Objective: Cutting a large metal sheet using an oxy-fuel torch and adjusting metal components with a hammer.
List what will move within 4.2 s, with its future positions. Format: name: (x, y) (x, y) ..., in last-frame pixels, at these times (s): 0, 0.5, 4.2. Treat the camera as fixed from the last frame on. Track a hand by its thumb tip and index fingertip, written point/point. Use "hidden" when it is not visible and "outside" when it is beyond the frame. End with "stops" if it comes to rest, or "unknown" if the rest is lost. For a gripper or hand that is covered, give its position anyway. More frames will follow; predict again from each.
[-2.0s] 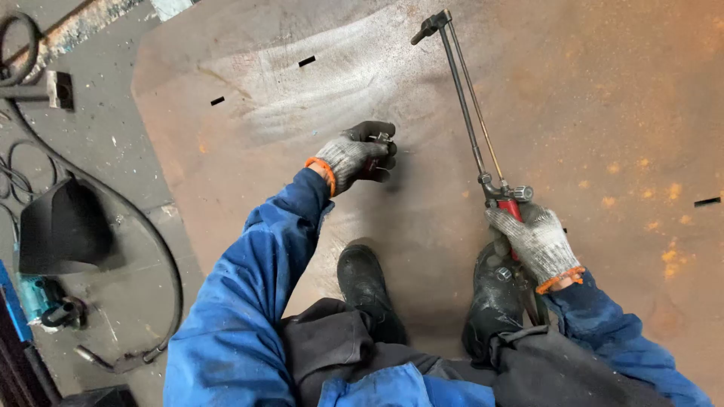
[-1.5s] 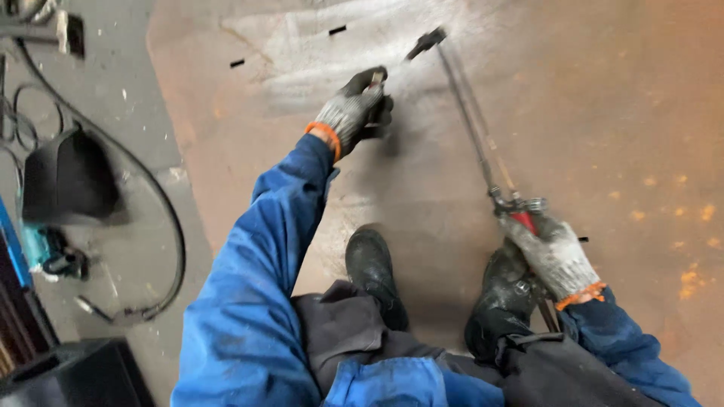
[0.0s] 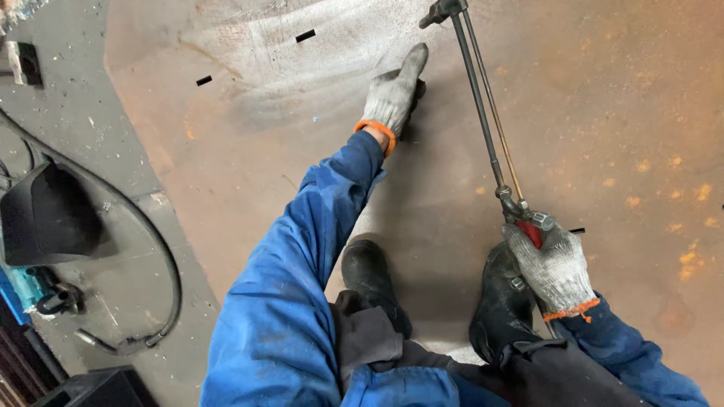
oxy-fuel cutting torch with red handle: (519, 215) (555, 206) (620, 167)
left hand: (423, 56)/(420, 78) (419, 262)/(410, 258) unknown
right hand: (507, 232)/(522, 219) (548, 225)/(556, 220) (607, 188)/(617, 181)

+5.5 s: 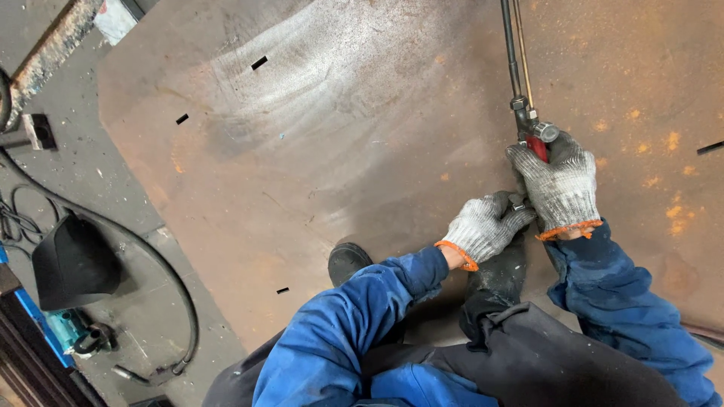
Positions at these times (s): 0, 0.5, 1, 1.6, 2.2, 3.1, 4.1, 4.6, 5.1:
oxy-fuel cutting torch with red handle: (531, 129) (528, 128) (523, 139) (497, 116) (493, 114) stops
left hand: (531, 214)/(519, 204) (499, 154)/(480, 114) (530, 148)/(533, 102) (508, 123)/(503, 102) (505, 119)/(503, 97) (509, 121)/(507, 91) stops
right hand: (514, 151)/(527, 137) (517, 149)/(529, 137) (514, 158)/(524, 145) (503, 181)/(505, 172) (497, 179)/(495, 177) stops

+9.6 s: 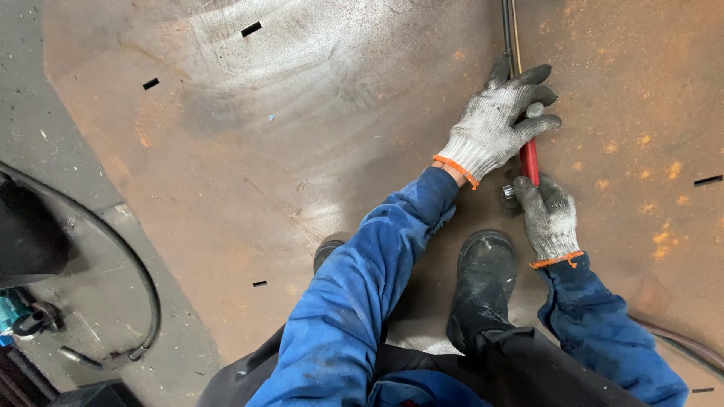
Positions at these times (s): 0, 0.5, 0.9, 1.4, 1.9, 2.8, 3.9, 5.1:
left hand: (555, 124)/(548, 98) (555, 125)/(547, 99) (554, 124)/(546, 98) (554, 124)/(544, 98) (552, 123)/(540, 98) (547, 124)/(536, 99) (545, 126)/(534, 101) (543, 127)/(531, 102)

